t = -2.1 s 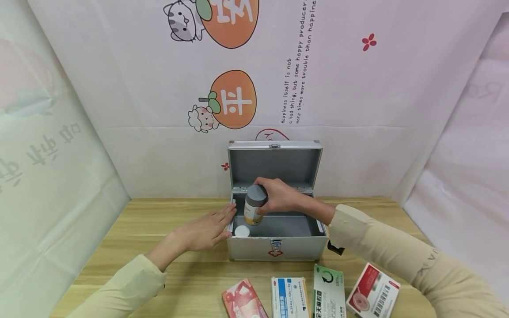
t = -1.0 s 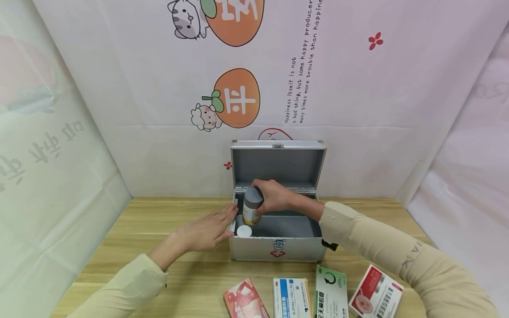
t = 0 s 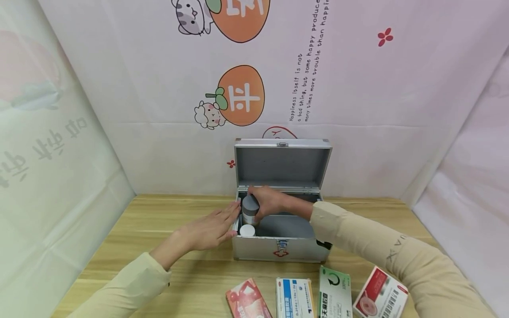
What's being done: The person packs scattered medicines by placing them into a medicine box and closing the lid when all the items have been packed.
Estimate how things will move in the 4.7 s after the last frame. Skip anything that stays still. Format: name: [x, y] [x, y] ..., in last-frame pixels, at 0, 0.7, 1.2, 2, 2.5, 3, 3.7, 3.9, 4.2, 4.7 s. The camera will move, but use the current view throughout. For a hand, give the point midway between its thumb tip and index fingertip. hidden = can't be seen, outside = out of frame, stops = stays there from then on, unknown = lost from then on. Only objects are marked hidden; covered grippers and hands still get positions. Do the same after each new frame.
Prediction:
right hand: [255, 211] [255, 215] [253, 217] [255, 213] [262, 202] [270, 202] [291, 229] [304, 237] [327, 257] [349, 274]

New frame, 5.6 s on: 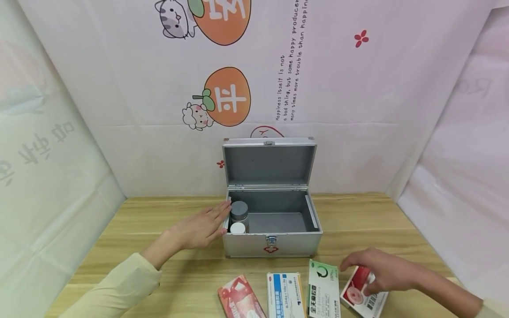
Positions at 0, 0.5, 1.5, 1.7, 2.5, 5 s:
red and white medicine carton: [366, 290] [366, 289] [366, 289] [368, 290] [376, 297] hidden
right hand: [357, 284] [363, 293] [367, 295] [368, 296] [372, 296] unknown

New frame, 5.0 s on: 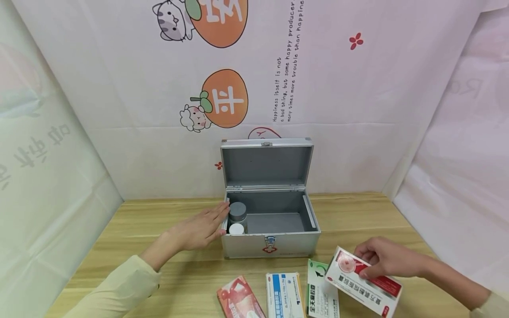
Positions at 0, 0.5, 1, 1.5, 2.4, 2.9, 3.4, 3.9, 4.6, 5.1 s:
red and white medicine carton: hidden [360, 271] [355, 264] [350, 259] [337, 249] [329, 245] [325, 238] [319, 232] [313, 226] [308, 224]

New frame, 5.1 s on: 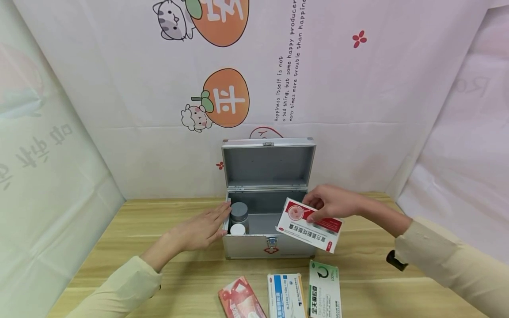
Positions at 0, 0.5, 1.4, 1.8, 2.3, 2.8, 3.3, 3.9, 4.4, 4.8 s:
red and white medicine carton: [309, 225] [304, 222] [295, 216] [289, 213] [285, 211] [281, 211] [278, 211] [276, 215] [275, 219] [272, 221]
right hand: [308, 219] [304, 216] [294, 211] [289, 208] [285, 207] [281, 207] [277, 204] [274, 206] [272, 208] [270, 209]

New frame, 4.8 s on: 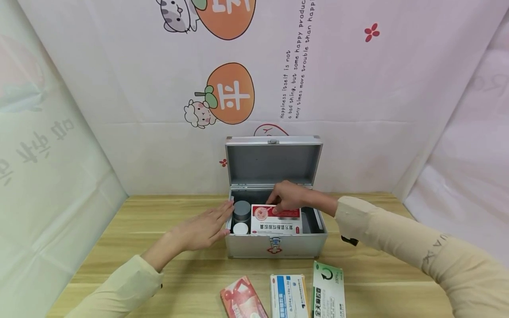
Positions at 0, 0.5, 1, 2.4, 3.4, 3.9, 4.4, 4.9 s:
right hand: [274, 209] [273, 211] [275, 216] [273, 223] [276, 216] [279, 212] [284, 212] [294, 229]

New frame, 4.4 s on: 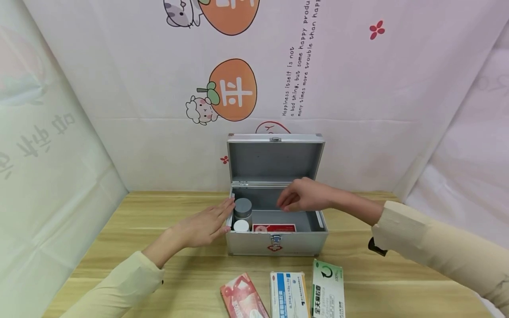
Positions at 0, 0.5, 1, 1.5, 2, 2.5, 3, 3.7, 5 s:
right hand: [286, 210] [296, 227] [309, 253] [315, 272] [322, 285] [326, 297] [327, 295] [330, 292] [335, 291]

